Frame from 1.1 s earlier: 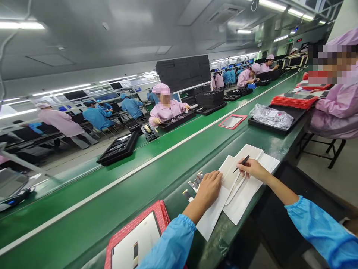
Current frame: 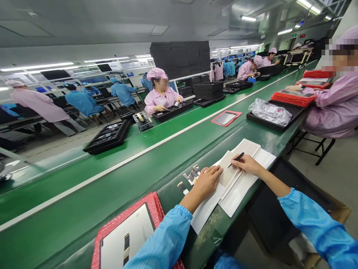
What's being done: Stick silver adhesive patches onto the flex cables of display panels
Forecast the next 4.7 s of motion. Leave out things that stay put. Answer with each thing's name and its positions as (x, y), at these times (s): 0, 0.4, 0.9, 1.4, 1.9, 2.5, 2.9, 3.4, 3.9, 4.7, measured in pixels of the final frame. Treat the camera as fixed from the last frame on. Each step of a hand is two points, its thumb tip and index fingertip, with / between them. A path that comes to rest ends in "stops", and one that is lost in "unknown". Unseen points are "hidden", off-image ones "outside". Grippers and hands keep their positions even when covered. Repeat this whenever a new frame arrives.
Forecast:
black tweezers: (236, 160) (237, 161) (238, 160) (239, 161) (263, 179) (214, 216) (195, 232) (182, 244) (184, 247) (182, 247)
silver adhesive patch: (227, 176) (227, 176) (227, 176) (227, 176) (231, 191) (182, 230) (158, 266) outside stops
left hand: (220, 177)/(226, 170) (220, 177)/(227, 170) (220, 178)/(226, 170) (217, 177)/(225, 169) (218, 175)/(223, 168) (170, 241)/(170, 244) outside outside outside outside
right hand: (232, 163)/(233, 165) (233, 163)/(233, 165) (234, 164)/(234, 166) (235, 167)/(238, 168) (251, 183)/(248, 184) (202, 223)/(200, 225) (183, 242)/(181, 250) (171, 256)/(173, 261) (175, 258)/(174, 263) (173, 258)/(171, 263)

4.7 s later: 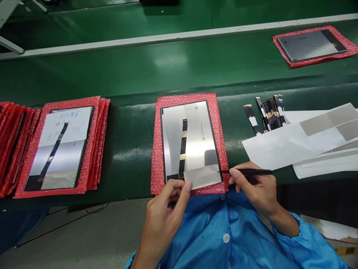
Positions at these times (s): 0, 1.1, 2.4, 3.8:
black tweezers: (247, 172) (247, 172) (247, 172) (251, 184)
right hand: (232, 172)/(230, 174) (232, 172)/(229, 174) (233, 171)/(229, 173) (231, 177)/(229, 161)

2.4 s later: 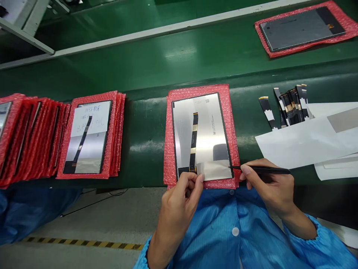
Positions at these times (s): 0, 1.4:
black tweezers: (261, 170) (266, 183)
right hand: (245, 168)/(241, 169) (243, 173)/(242, 157)

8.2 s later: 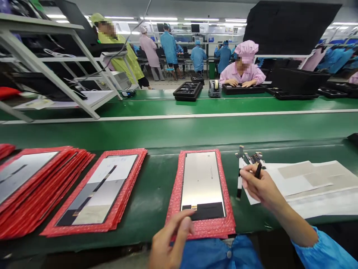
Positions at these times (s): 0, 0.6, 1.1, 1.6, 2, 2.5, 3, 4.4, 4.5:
black tweezers: (258, 172) (234, 208) (222, 178) (211, 180) (206, 182) stops
black flex cable: (240, 173) (219, 216) (216, 177) (204, 178) (199, 180) stops
right hand: (243, 172)/(243, 175) (220, 223)/(218, 220) (211, 185)/(219, 194) (200, 186)/(209, 195) (196, 189)/(204, 196) stops

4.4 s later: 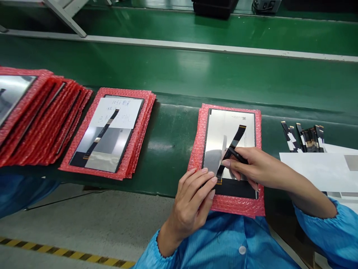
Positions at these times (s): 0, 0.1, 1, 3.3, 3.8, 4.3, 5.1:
black tweezers: (239, 157) (240, 157) (238, 157) outside outside outside outside
black flex cable: (231, 151) (231, 151) (230, 151) (256, 145) stops
white backing sheet with patches: (326, 172) (326, 172) (326, 172) (326, 172) (332, 170) (313, 172) (290, 175)
right hand: (225, 166)/(234, 175) (225, 166)/(234, 175) (224, 165)/(234, 174) outside outside outside outside

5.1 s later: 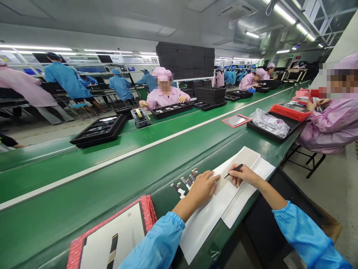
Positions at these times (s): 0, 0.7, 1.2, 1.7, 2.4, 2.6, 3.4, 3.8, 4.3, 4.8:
black tweezers: (234, 171) (238, 181) (250, 213) (198, 247) (183, 259) (182, 261) (179, 264) stops
silver adhesive patch: (220, 185) (224, 184) (202, 250) outside outside outside outside stops
white backing sheet with patches: (210, 211) (208, 219) (212, 219) (220, 197) stops
left hand: (217, 185)/(220, 177) (220, 173)/(221, 175) (208, 169)/(210, 167) outside outside outside outside outside outside outside
right hand: (230, 174)/(230, 174) (235, 187)/(233, 188) (239, 218)/(236, 224) (185, 259)/(182, 265) outside outside outside stops

